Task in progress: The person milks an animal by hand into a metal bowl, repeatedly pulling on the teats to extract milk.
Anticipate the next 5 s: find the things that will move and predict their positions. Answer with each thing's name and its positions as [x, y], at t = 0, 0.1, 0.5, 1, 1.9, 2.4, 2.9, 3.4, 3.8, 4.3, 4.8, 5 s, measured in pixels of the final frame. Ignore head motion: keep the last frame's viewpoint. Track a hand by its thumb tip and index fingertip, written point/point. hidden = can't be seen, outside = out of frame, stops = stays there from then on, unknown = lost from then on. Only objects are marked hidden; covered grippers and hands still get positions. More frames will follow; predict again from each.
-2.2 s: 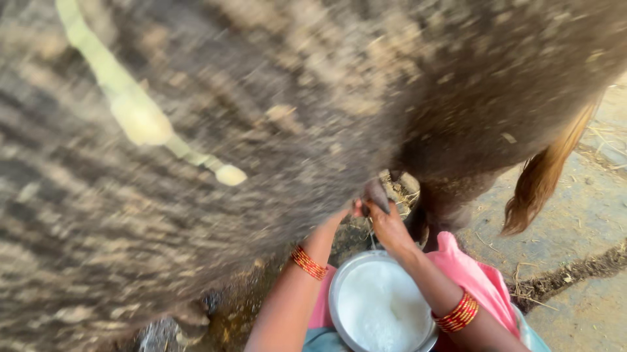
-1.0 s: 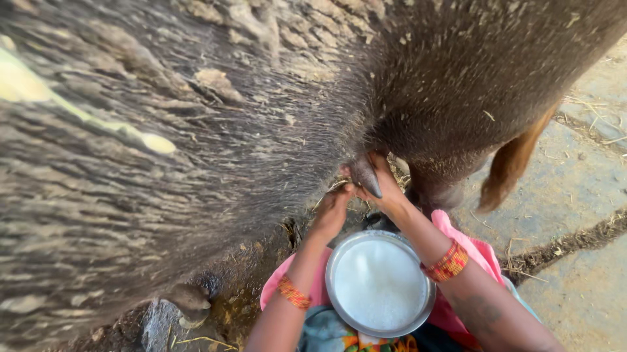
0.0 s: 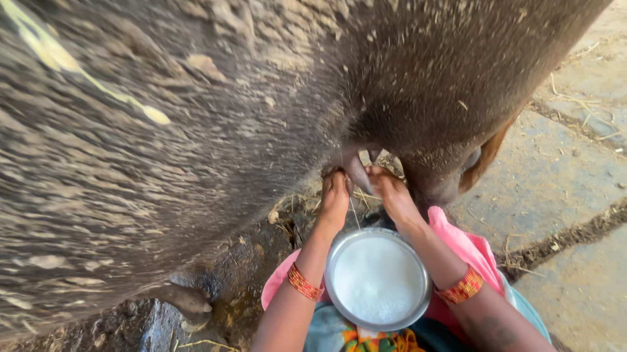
short dark buffalo teat: [374, 154] [374, 154] [374, 154] [374, 154] [374, 154] [374, 154] [374, 154] [374, 154] [374, 159] [374, 164] [372, 161] [376, 140]
left hand: [340, 173]/[346, 186] [340, 175]/[348, 185] [345, 181]/[354, 182] [331, 179]/[346, 186] [340, 172]/[350, 177] [343, 180]/[353, 184] [341, 158]/[345, 174] [339, 165]/[353, 172] [337, 175]/[353, 180] [346, 153]/[353, 155] [336, 155]/[348, 161] [337, 164]/[345, 176]
right hand: [383, 176]/[369, 171] [374, 175]/[362, 168] [347, 159]/[346, 155] [356, 176]/[345, 178] [366, 170]/[354, 163] [346, 150]/[339, 149] [352, 177]/[342, 185] [378, 158]/[372, 160] [376, 144]/[373, 149] [377, 170]/[360, 168] [376, 181]/[358, 183] [380, 163]/[370, 160]

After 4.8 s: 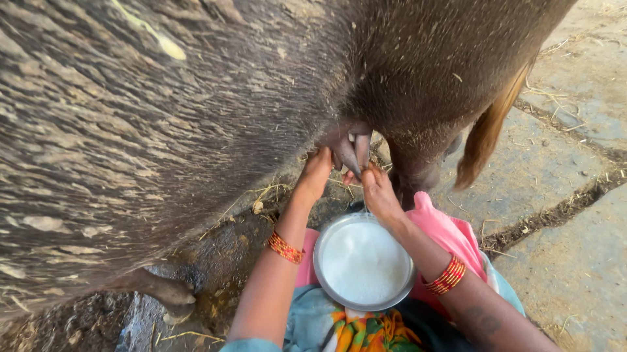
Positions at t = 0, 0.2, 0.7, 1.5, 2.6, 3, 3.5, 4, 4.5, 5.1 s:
long dark buffalo teat: [348, 156] [348, 156] [348, 156] [348, 156] [342, 147] [343, 169] [333, 163] [333, 169] [342, 156] [342, 156]
short dark buffalo teat: [362, 150] [366, 130] [366, 135] [367, 143] hidden hidden hidden hidden [361, 153] [366, 141]
left hand: [327, 146]/[338, 152] [328, 153]/[336, 166] [329, 161]/[341, 169] [310, 167]/[336, 170] [308, 171]/[328, 175] [338, 159]/[346, 170] [335, 177]/[344, 178] [336, 187]/[345, 193] [331, 140]/[346, 145] [324, 154]/[342, 161]
right hand: [366, 169]/[350, 172] [370, 152]/[360, 150] [363, 124]/[360, 129] [369, 157]/[353, 154] [347, 159]/[336, 162] [348, 182]/[338, 186] [368, 154]/[357, 147] [359, 137]/[355, 143] [364, 159]/[350, 158] [371, 161]/[358, 163]

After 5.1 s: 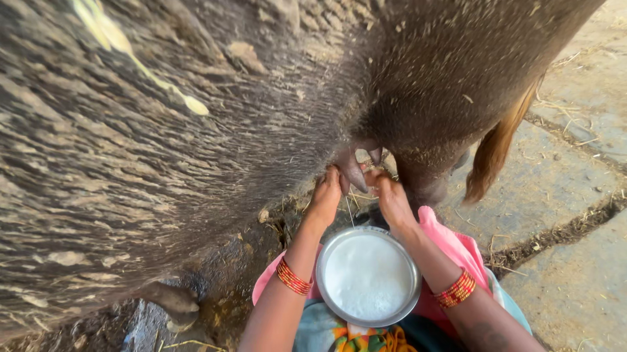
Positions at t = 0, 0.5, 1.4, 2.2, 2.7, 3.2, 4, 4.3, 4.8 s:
long dark buffalo teat: [353, 173] [353, 173] [353, 173] [338, 192] [344, 196] [344, 192] [356, 174] stops
left hand: [332, 167]/[350, 174] [338, 179]/[351, 185] [359, 148]/[365, 161] [341, 204]/[345, 206] [307, 203]/[330, 204] [300, 199]/[327, 202] [307, 203]/[330, 205] [308, 203]/[332, 206] [357, 167]/[360, 169]
right hand: [380, 175]/[366, 176] [368, 140]/[366, 145] [372, 177]/[358, 175] [349, 179]/[350, 169] [354, 200]/[340, 202] [352, 209]/[341, 213] [363, 166]/[357, 166] [360, 186]/[350, 178] [355, 183]/[345, 191]

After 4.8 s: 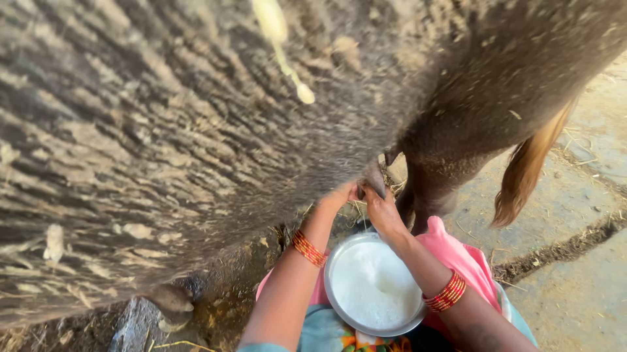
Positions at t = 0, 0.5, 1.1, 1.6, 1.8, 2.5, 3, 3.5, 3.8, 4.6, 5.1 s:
long dark buffalo teat: [375, 180] [375, 180] [375, 180] [375, 180] [375, 180] [375, 180] [375, 180] [378, 172] [344, 187] [357, 175] [370, 178]
short dark buffalo teat: [391, 155] [388, 161] [386, 167] [383, 165] [380, 168] [385, 154] stops
left hand: [364, 171]/[366, 174] [356, 183]/[363, 188] [335, 185]/[353, 189] [339, 177]/[356, 179] [348, 156]/[357, 161] [339, 181]/[347, 188] [347, 189]/[354, 196] [352, 158]/[358, 154] [333, 194]/[344, 194] [351, 198]/[355, 195] [319, 189]/[341, 191]
right hand: [365, 186]/[355, 194] [384, 153]/[388, 161] [387, 175]/[373, 174] [382, 183]/[368, 183] [379, 189]/[363, 190] [390, 190]/[375, 187] [393, 192]/[379, 191] [387, 196]/[374, 194] [380, 202]/[367, 202] [361, 156]/[352, 158] [373, 191]/[360, 196]

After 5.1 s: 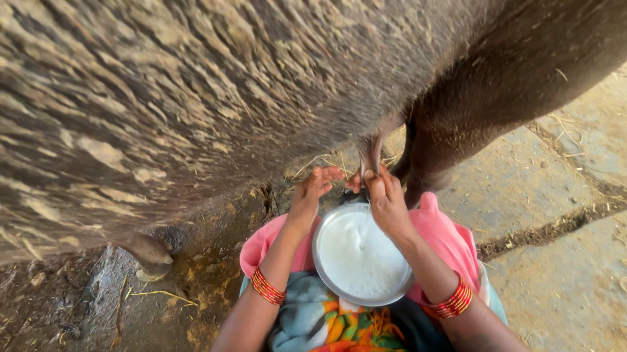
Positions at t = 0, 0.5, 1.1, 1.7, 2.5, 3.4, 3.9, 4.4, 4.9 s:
long dark buffalo teat: [370, 161] [374, 157] [378, 152] [375, 158] [377, 153] [378, 145] stops
left hand: [316, 168]/[337, 172] [317, 170]/[335, 173] [319, 175]/[335, 176] [323, 172]/[337, 173] [325, 175]/[337, 176] [352, 137]/[354, 143] [347, 155]/[350, 166] [350, 158]/[358, 161] [323, 173]/[340, 173]
right hand: [372, 175]/[358, 178] [374, 177]/[365, 166] [382, 164]/[368, 169] [377, 178]/[366, 184] [381, 170]/[368, 172] [407, 187]/[393, 185] [401, 177]/[386, 173] [365, 139]/[357, 145] [366, 163]/[358, 158]

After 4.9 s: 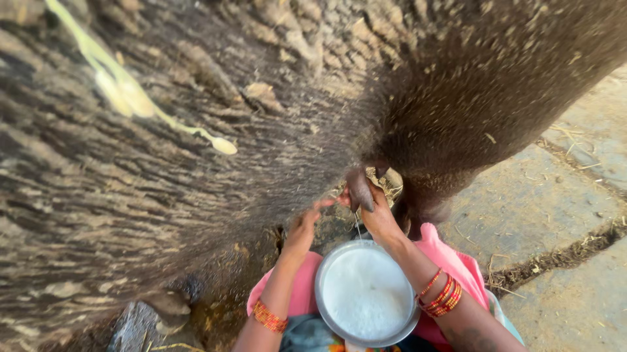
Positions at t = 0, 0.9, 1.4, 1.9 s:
left hand: [313, 208]/[331, 206] [342, 181]/[348, 185] [346, 186]/[361, 191] [351, 153]/[360, 150]
right hand: [355, 195]/[346, 190] [379, 158]/[380, 159] [381, 182]/[370, 187] [376, 191]/[363, 191]

